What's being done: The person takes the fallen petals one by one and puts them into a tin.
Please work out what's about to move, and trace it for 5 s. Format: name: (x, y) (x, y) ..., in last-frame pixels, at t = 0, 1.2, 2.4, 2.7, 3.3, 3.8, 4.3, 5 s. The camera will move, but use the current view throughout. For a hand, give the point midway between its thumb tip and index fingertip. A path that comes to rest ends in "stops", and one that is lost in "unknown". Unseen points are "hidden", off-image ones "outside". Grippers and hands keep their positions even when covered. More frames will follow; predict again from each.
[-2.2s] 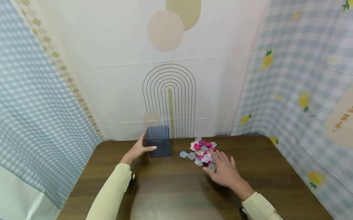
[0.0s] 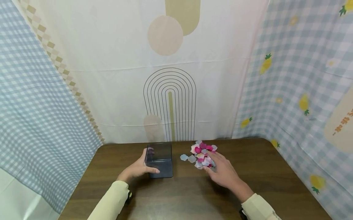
pair of blue and grey petals: (188, 158) (185, 158) hidden hidden hidden (191, 145) (204, 141) (201, 142)
right hand: (206, 159) (185, 157) (187, 160) (187, 160) (188, 160) (194, 147) (205, 142) (201, 145)

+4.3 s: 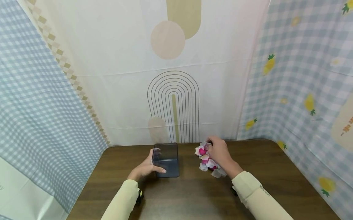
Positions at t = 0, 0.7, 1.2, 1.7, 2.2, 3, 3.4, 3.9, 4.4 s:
pair of blue and grey petals: (207, 142) (205, 143) (187, 146) (170, 149) (167, 151) (167, 152) (168, 157) (171, 165) (171, 165)
right hand: (209, 144) (204, 146) (186, 146) (169, 148) (168, 152) (168, 152) (168, 151) (167, 151) (182, 142)

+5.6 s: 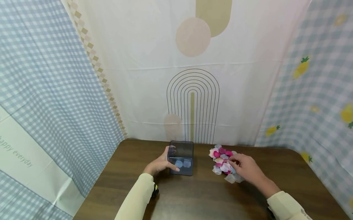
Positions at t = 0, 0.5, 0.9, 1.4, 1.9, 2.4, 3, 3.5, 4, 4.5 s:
pinch of pale lilac petals: (234, 175) (233, 172) (233, 172) (232, 168) (232, 167) (231, 167) (231, 167) (229, 162) (206, 151) (198, 153)
right hand: (230, 162) (229, 172) (231, 173) (233, 172) (236, 172) (235, 172) (235, 171) (230, 161) (207, 148) (199, 150)

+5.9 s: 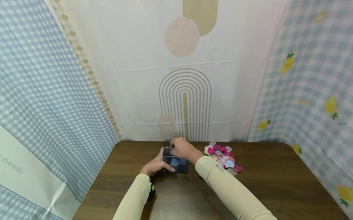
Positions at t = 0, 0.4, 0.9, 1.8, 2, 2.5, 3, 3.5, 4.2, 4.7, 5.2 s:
pinch of pale lilac petals: (172, 152) (172, 152) (172, 153) (176, 164) stops
right hand: (174, 149) (175, 150) (174, 150) (171, 149) (171, 149) (171, 149) (175, 142) (219, 142) (232, 151) (236, 167) (239, 167)

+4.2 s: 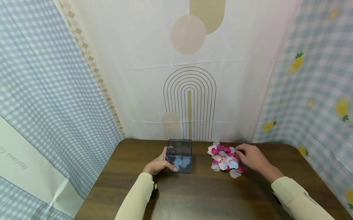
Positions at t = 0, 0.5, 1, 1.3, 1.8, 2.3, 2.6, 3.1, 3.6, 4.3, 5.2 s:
pinch of white and magenta petals: (238, 172) (237, 172) (241, 169) (242, 167) (242, 167) (245, 162) (240, 155) (223, 145) (205, 146) (193, 144) (178, 145)
right hand: (237, 152) (240, 168) (243, 168) (244, 168) (245, 168) (246, 163) (242, 157) (228, 148) (209, 149) (197, 146) (180, 147)

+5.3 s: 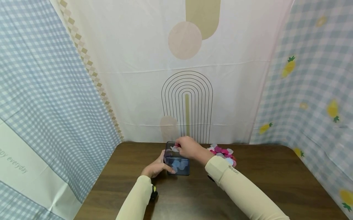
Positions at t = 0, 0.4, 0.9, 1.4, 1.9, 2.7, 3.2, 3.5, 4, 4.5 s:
pinch of white and magenta petals: (175, 148) (175, 150) (174, 152) (174, 151) (174, 154) (179, 162) stops
right hand: (178, 149) (177, 151) (177, 151) (176, 151) (176, 151) (175, 151) (175, 150) (174, 149) (212, 152) (238, 164)

